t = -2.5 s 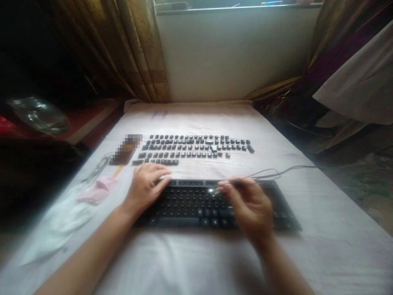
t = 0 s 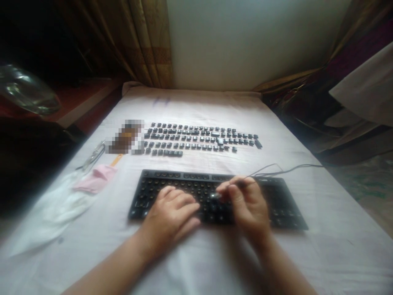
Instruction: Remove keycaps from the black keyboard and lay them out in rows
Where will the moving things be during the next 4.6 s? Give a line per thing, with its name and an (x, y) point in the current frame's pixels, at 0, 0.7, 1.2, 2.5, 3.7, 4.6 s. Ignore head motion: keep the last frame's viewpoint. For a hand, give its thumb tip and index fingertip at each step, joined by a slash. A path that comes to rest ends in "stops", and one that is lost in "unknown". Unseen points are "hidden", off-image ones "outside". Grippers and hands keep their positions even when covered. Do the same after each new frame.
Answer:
wire keycap puller: (238, 183) (229, 203) (236, 201) (253, 197) (320, 175) (256, 179)
small black keycap: (214, 197) (202, 211) (195, 199) (182, 153) stops
left hand: (198, 217)/(199, 208) (199, 216)/(200, 211) (189, 208)/(196, 198) (186, 156)/(187, 153) (167, 190)/(169, 184) (153, 182)/(157, 179)
right hand: (227, 187)/(226, 188) (213, 208)/(208, 209) (224, 202)/(222, 199) (239, 194)/(238, 191) (317, 168)/(309, 170) (248, 178)/(247, 177)

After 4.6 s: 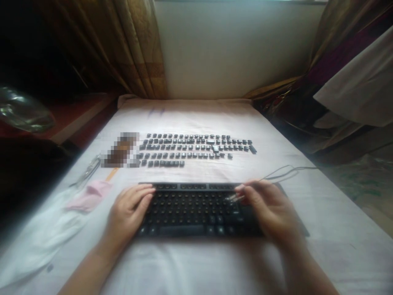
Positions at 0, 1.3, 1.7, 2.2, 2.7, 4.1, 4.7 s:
wire keycap puller: (253, 188) (244, 191) (242, 194) (236, 194) (230, 208) (233, 224) (231, 230)
small black keycap: (213, 220) (213, 220) (213, 220) (213, 220) (213, 220) (205, 222) (201, 224)
left hand: (150, 196)/(154, 192) (128, 188)/(138, 186) (139, 189)/(145, 177) (131, 190)/(142, 180) (132, 189)/(144, 182) (198, 240)/(199, 216) (197, 230)/(202, 226)
right hand: (245, 188)/(244, 186) (232, 196)/(231, 192) (231, 198)/(229, 194) (225, 200)/(224, 198) (220, 215)/(216, 216) (227, 225)/(220, 225) (217, 231)/(211, 232)

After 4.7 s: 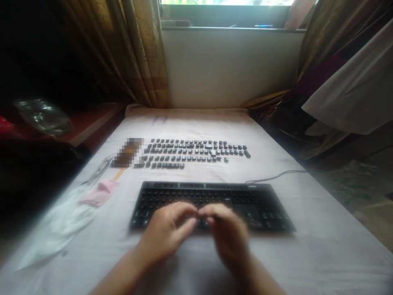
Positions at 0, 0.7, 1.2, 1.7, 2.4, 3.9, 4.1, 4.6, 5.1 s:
wire keycap puller: (222, 216) (233, 210) (249, 206) (256, 208) (267, 193) (229, 204) (226, 203) (227, 202) (245, 192)
small black keycap: (198, 216) (194, 199) (188, 164) (185, 164) (189, 165) stops
small black keycap: (216, 214) (216, 214) (216, 214) (216, 214) (216, 214) (216, 214) (216, 214) (216, 213) (220, 203)
left hand: (195, 220)/(199, 217) (190, 202)/(195, 197) (190, 167)/(190, 165) (187, 167)/(187, 164) (196, 184)/(196, 180) (207, 223)/(206, 214) stops
right hand: (211, 218)/(205, 217) (225, 211)/(220, 207) (235, 206)/(233, 202) (237, 207)/(236, 201) (256, 192)/(253, 190) (220, 207)/(216, 209) (219, 208)/(215, 209) (221, 206)/(218, 207) (239, 193)/(237, 193)

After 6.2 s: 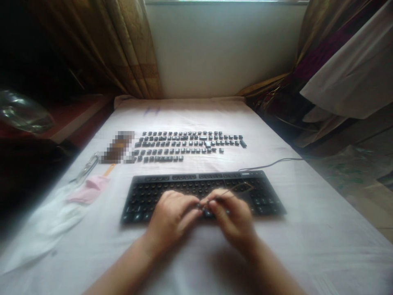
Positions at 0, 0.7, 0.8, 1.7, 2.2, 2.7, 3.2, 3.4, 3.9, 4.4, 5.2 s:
wire keycap puller: (223, 195) (230, 192) (232, 191) (242, 189) (251, 184) (250, 181) (242, 187) (241, 188) (239, 195) (242, 199) (252, 195)
small black keycap: (201, 206) (196, 204) (193, 198) (185, 156) (183, 157) (187, 158) stops
left hand: (200, 210)/(199, 205) (194, 206)/(195, 204) (191, 200)/(192, 195) (187, 158)/(187, 156) (186, 159)/(185, 156) (198, 195)/(196, 179) (195, 219)/(195, 185) (195, 219)/(195, 186) (199, 221)/(195, 186) (200, 224)/(195, 185) (204, 220)/(198, 187)
right hand: (212, 201)/(208, 203) (221, 197)/(219, 196) (224, 194)/(221, 193) (230, 193)/(227, 191) (240, 187)/(237, 186) (236, 184)/(239, 182) (232, 191)/(235, 185) (231, 192)/(232, 189) (227, 196)/(226, 193) (232, 194)/(231, 194) (242, 191)/(243, 192)

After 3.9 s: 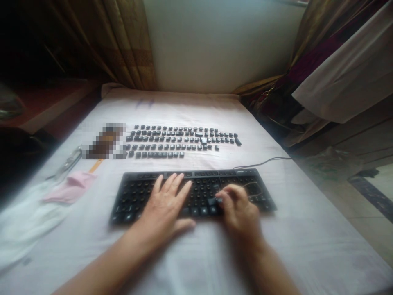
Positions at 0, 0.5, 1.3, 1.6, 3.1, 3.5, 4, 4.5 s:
wire keycap puller: (235, 193) (238, 197) (248, 193) (249, 198) (269, 191) (287, 191) (281, 189) (271, 183)
wide black keycap: (214, 201) (215, 201) (216, 199) (214, 202) (193, 155) stops
left hand: (194, 220)/(190, 184) (195, 221)/(190, 183) (199, 218)/(193, 185) (214, 212)/(204, 206) (190, 152)/(186, 152) stops
right hand: (224, 194)/(222, 191) (229, 192)/(227, 192) (239, 189)/(239, 190) (236, 194)/(235, 194) (253, 189)/(249, 187) (271, 185)/(268, 185) (268, 184)/(264, 183) (259, 181)/(256, 180)

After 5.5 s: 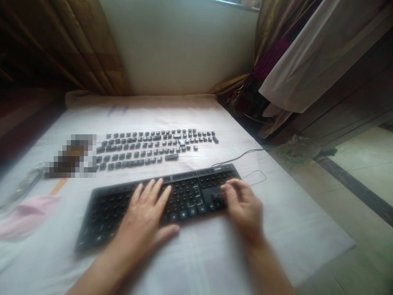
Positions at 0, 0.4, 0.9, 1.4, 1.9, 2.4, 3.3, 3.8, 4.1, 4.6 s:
wire keycap puller: (238, 186) (235, 192) (232, 185) (232, 194) (228, 190) (229, 189) (238, 182) (229, 178) (229, 180) (225, 193)
small black keycap: (216, 197) (216, 197) (216, 197) (216, 197) (216, 197) (216, 197) (214, 194) (204, 189) (201, 193) (199, 201)
left hand: (174, 224)/(170, 188) (176, 223)/(171, 188) (177, 222)/(170, 188) (177, 222)/(170, 188) (176, 223)/(170, 187) (176, 221)/(170, 187) (176, 221)/(171, 187) (185, 204)/(182, 189) (201, 205)/(198, 191) (198, 206)/(198, 204)
right hand: (227, 186)/(227, 184) (223, 190)/(222, 189) (223, 188)/(222, 187) (222, 197)/(217, 197) (219, 193)/(216, 195) (218, 192)/(217, 195) (227, 187)/(224, 187) (221, 180)/(217, 181) (218, 186)/(214, 185) (214, 196)/(206, 194)

